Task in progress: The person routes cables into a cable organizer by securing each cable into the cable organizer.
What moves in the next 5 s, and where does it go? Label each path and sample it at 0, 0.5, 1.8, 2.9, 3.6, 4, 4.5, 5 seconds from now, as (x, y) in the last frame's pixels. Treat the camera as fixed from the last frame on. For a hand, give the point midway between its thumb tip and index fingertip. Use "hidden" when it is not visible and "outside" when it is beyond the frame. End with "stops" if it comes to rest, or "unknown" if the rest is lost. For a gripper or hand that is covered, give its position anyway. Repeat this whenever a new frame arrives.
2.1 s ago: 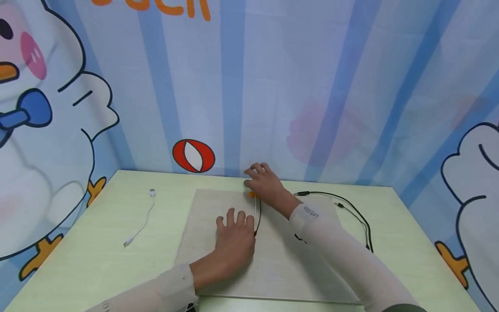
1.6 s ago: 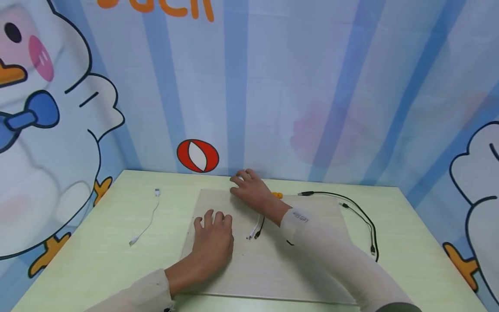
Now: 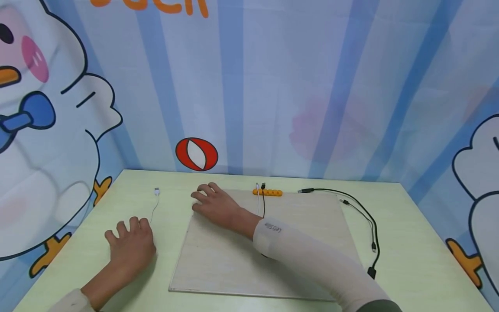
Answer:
short white cable: (152, 215) (154, 220) (171, 237) (172, 232) (175, 229) (181, 232) (188, 231) (196, 229)
left hand: (153, 230) (147, 229) (160, 240) (162, 241) (164, 245) (171, 245) (177, 243) (187, 241)
right hand: (205, 204) (201, 208) (188, 213) (194, 204) (193, 198) (199, 200) (207, 200) (215, 200)

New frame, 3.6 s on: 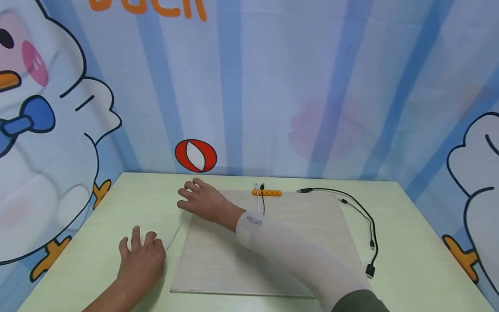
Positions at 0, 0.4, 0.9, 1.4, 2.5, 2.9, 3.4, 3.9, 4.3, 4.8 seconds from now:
short white cable: (175, 231) (182, 233) (188, 232) (196, 230) (221, 227) (227, 224) (236, 220) (244, 215) (254, 209) (262, 205)
left hand: (164, 247) (172, 246) (178, 244) (187, 242) (212, 239) (219, 238) (230, 233) (239, 230) (249, 225) (258, 223)
right hand: (193, 200) (199, 201) (207, 201) (215, 201) (233, 199) (237, 196) (245, 193) (251, 191) (258, 188) (264, 187)

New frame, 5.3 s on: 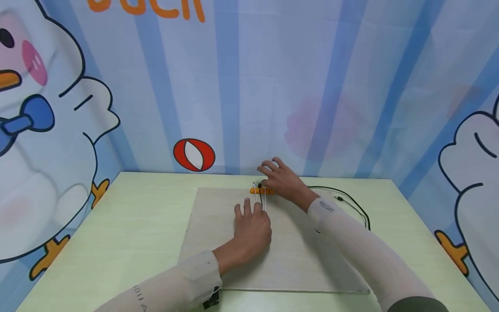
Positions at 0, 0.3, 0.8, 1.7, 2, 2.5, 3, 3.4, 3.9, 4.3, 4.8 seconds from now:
short white cable: (265, 201) (265, 200) (261, 199) (255, 195) (259, 197) (259, 198) (268, 200) stops
left hand: (263, 219) (264, 219) (265, 219) (264, 221) (264, 223) (260, 222) (262, 216) (263, 214) (274, 208) (284, 198) (304, 197)
right hand: (266, 182) (265, 182) (266, 182) (265, 183) (267, 182) (270, 182) (279, 182) (281, 182) (299, 194) (310, 205) (325, 219)

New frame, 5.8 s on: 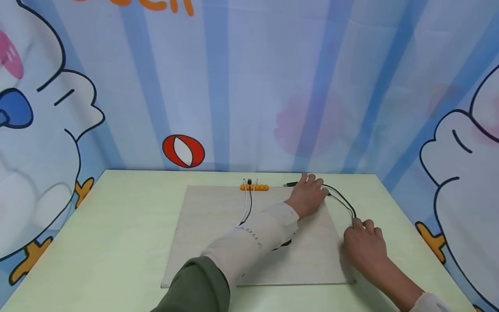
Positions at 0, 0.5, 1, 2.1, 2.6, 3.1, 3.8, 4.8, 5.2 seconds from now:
thin black cable: (347, 207) (347, 207) (349, 207) (348, 211) (348, 210) (344, 208) (321, 204) (299, 203) (288, 203)
left hand: (315, 191) (322, 194) (329, 196) (329, 196) (332, 191) (325, 186) (304, 181) (287, 180) (279, 180)
right hand: (342, 237) (347, 238) (344, 232) (345, 228) (347, 230) (344, 232) (327, 222) (305, 220) (295, 220)

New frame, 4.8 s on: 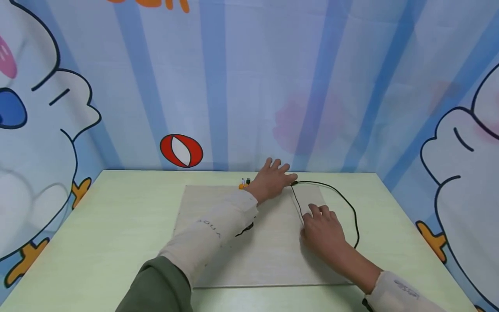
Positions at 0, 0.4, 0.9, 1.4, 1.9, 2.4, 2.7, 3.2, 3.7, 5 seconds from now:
thin black cable: (298, 203) (287, 203) (277, 201) (269, 200) (263, 199) (260, 199) (260, 199) (260, 198) (261, 199) (263, 201)
left hand: (286, 179) (278, 179) (270, 180) (264, 179) (260, 180) (259, 178) (260, 180) (259, 179) (259, 179) (272, 177)
right hand: (304, 220) (294, 219) (283, 219) (274, 217) (266, 216) (263, 214) (263, 214) (262, 214) (265, 216) (282, 219)

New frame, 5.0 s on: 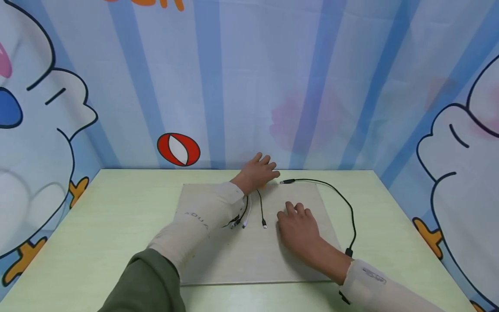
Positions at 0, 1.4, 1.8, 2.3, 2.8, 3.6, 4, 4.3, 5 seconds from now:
long thick black cable: (345, 199) (345, 199) (347, 203) (349, 206) (346, 208) (345, 209) (344, 207) (346, 205) (334, 198)
left hand: (269, 175) (312, 191) (326, 198) (334, 202) (336, 199) (339, 199) (337, 196) (336, 196) (320, 183)
right hand: (280, 216) (337, 231) (340, 237) (340, 244) (338, 244) (340, 240) (342, 238) (342, 237) (342, 243)

